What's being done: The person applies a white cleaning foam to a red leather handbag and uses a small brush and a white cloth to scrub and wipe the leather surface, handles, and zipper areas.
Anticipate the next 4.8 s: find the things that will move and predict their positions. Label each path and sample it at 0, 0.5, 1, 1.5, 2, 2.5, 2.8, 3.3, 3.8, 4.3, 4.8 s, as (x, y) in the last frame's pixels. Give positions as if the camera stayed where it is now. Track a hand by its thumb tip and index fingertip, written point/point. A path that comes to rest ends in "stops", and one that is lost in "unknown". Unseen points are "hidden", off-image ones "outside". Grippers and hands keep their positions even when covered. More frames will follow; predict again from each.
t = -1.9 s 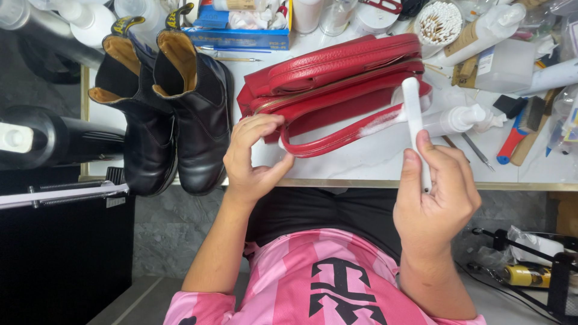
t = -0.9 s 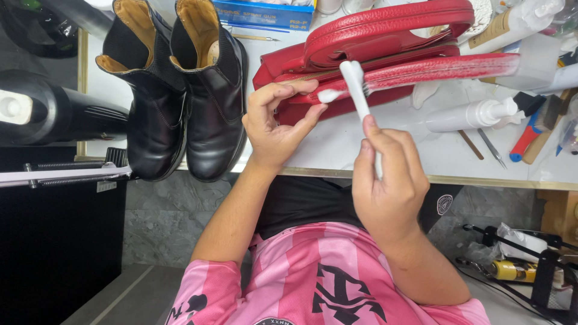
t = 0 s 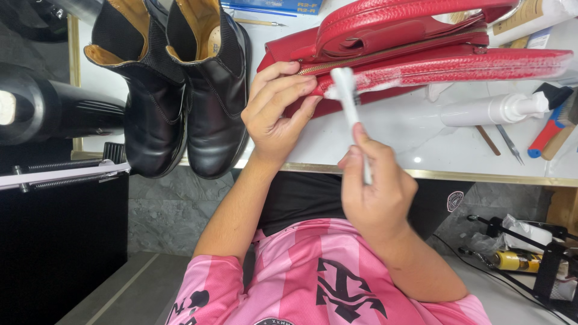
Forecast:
small white brush: (353, 119) (330, 126) (414, 114) (465, 115) (388, 131) (401, 135) (452, 119) (482, 114) (354, 164) (481, 124) (513, 108)
left hand: (321, 97)/(311, 84) (321, 98)/(311, 89) (318, 101)/(313, 91) (316, 101)/(311, 91) (314, 102)/(310, 92) (310, 99)/(306, 89) (308, 100)/(304, 90) stops
right hand: (354, 148)/(360, 129) (335, 149)/(339, 132) (405, 154)/(417, 136) (447, 160)/(455, 146) (400, 165)/(414, 147) (406, 175)/(417, 156) (440, 166)/(454, 144) (457, 164)/(469, 147) (369, 186)/(378, 169) (468, 160)/(479, 143) (498, 152)/(512, 127)

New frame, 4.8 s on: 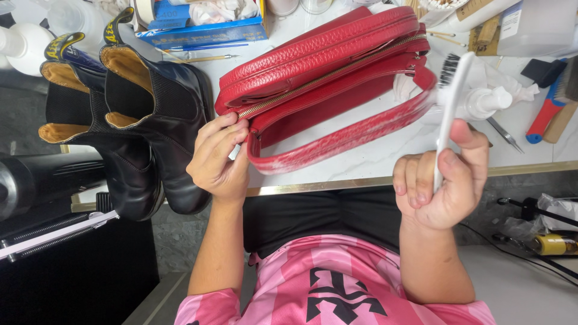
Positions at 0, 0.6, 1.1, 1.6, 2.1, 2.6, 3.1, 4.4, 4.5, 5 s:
small white brush: (448, 117) (423, 120) (429, 138) (383, 138) (367, 129) stops
white cloth: hidden hidden hidden hidden hidden hidden hidden (432, 80) (434, 84) (439, 108)
left hand: (255, 134)/(243, 129) (252, 132)/(239, 129) (251, 133)/(239, 131) (253, 140)/(241, 130) outside unknown
right hand: (452, 158)/(457, 133) (431, 146)/(429, 121) (419, 167)/(435, 151) (390, 155)/(396, 149) (377, 142)/(377, 131) (378, 144)/(380, 132) (462, 150)/(491, 137) (436, 94)/(440, 75) (439, 98)/(439, 80) (442, 126)/(438, 104)

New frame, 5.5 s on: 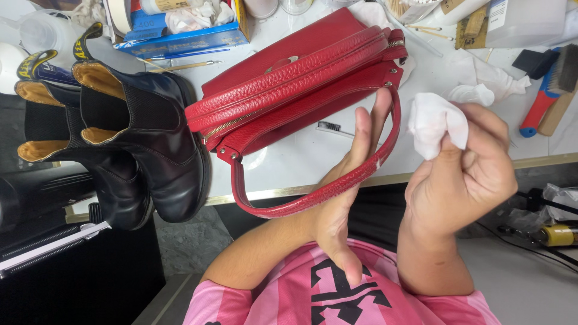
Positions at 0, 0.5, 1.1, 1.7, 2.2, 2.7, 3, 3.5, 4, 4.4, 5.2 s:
red leather handbag: (300, 88) (296, 88) (298, 91) (285, 96) (290, 90) (292, 95) (299, 94) (304, 84) (307, 73) (322, 77) (315, 78)
white cloth: (436, 124) (401, 111) (388, 135) (320, 179) (332, 162) (334, 154) (338, 168) (293, 170) (266, 152) (223, 155) (209, 163)
left hand: (340, 295)/(351, 124) (329, 292)/(352, 139) (290, 288)/(341, 137) (214, 288)/(299, 135) (333, 263)/(308, 218) (334, 190)/(326, 158) (349, 185)/(328, 146) (303, 181)/(300, 155) (267, 156)/(264, 132) (223, 152)/(207, 136) (219, 152)/(192, 147)
right hand: (441, 127)/(447, 122) (399, 128)/(407, 113) (374, 149)/(378, 143) (306, 199)/(297, 190) (334, 183)/(341, 194) (347, 185)/(401, 125) (344, 176)/(362, 138) (383, 170)/(414, 130) (421, 140)/(448, 105) (429, 136)/(453, 101) (410, 128)/(434, 97)

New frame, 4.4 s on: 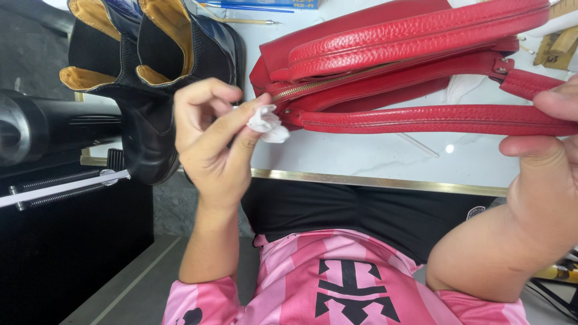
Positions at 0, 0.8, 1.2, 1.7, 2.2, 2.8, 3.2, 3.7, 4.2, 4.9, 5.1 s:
red leather handbag: (388, 61) (386, 59) (386, 62) (384, 63) (386, 68) (391, 73) (391, 73) (384, 71) (374, 76) (379, 71) (380, 71)
white cloth: (268, 124) (257, 128) (268, 134) (298, 152) (459, 229) (355, 257) (419, 234) (505, 100) (444, 135) (393, 155) (342, 167)
left hand: (268, 121)/(258, 99) (268, 119)/(244, 107) (275, 137)/(250, 137) (309, 159)/(288, 146) (419, 226)/(436, 223) (344, 257)/(335, 257) (389, 258)/(400, 236) (420, 234)/(444, 153) (399, 196)/(395, 93) (294, 185)/(285, 164) (285, 152)/(271, 135)
right hand: (500, 146)/(532, 115) (488, 134)/(520, 106) (482, 129)/(517, 101) (446, 156)/(514, 115) (433, 172)/(489, 140) (415, 294)/(463, 261) (397, 241)/(438, 233) (501, 122)/(515, 109) (423, 136)/(427, 122) (416, 181)/(411, 143) (366, 186)/(356, 161)

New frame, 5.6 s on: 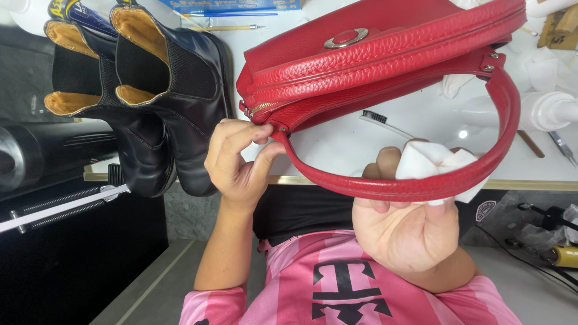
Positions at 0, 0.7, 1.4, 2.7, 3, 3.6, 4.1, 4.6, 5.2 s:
white cloth: (435, 166) (276, 158) (565, 93) outside outside outside stops
white cloth: (455, 85) (455, 85) (455, 85) (455, 85) (455, 85) (469, 62) (443, 138) (429, 163) (430, 156)
left hand: (291, 146)/(264, 130) (279, 132)/(263, 123) (286, 139)/(270, 127) outside outside (187, 23)/outside (219, 230)/(200, 219) (392, 171)/(388, 152) (388, 180)/(387, 170)
right hand: (440, 194)/(435, 182) (280, 182)/(286, 167) (514, 147)/(533, 126) (338, 198)/(330, 177) (373, 194)/(371, 172) (407, 100)/(454, 73) (432, 161)/(436, 156) (438, 179)/(440, 163) (433, 175)/(421, 168)

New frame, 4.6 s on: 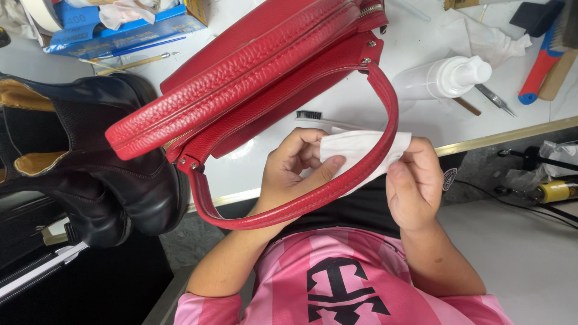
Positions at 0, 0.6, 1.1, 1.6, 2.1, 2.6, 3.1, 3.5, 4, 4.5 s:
red leather handbag: (271, 81) (271, 81) (271, 81) (271, 81) (284, 64) stops
white cloth: (358, 153) (342, 151) (336, 202) (92, 199) (154, 175) (131, 173) (156, 251) (218, 222) (244, 215) (190, 244)
white foam pump bottle: (443, 79) (443, 79) (443, 79) (460, 68) (468, 56) (445, 40) (392, 88) (401, 84) (339, 158) (182, 166)
left hand: (346, 162)/(340, 143) (341, 173)/(336, 163) (316, 186)/(323, 187) (193, 144)/(134, 121) (250, 158)/(208, 136) (257, 174)/(200, 135) (307, 208)/(264, 196) (324, 206)/(297, 186) (326, 188)/(315, 170) (288, 179)/(260, 183)
right hand: (396, 159)/(394, 142) (381, 158)/(367, 155) (395, 145)/(413, 135) (422, 80)/(481, 43) (429, 79)/outside (412, 75)/outside (400, 93)/(360, 31) (415, 88)/(378, 33) (400, 143)/(328, 84) (347, 159)/(215, 125)

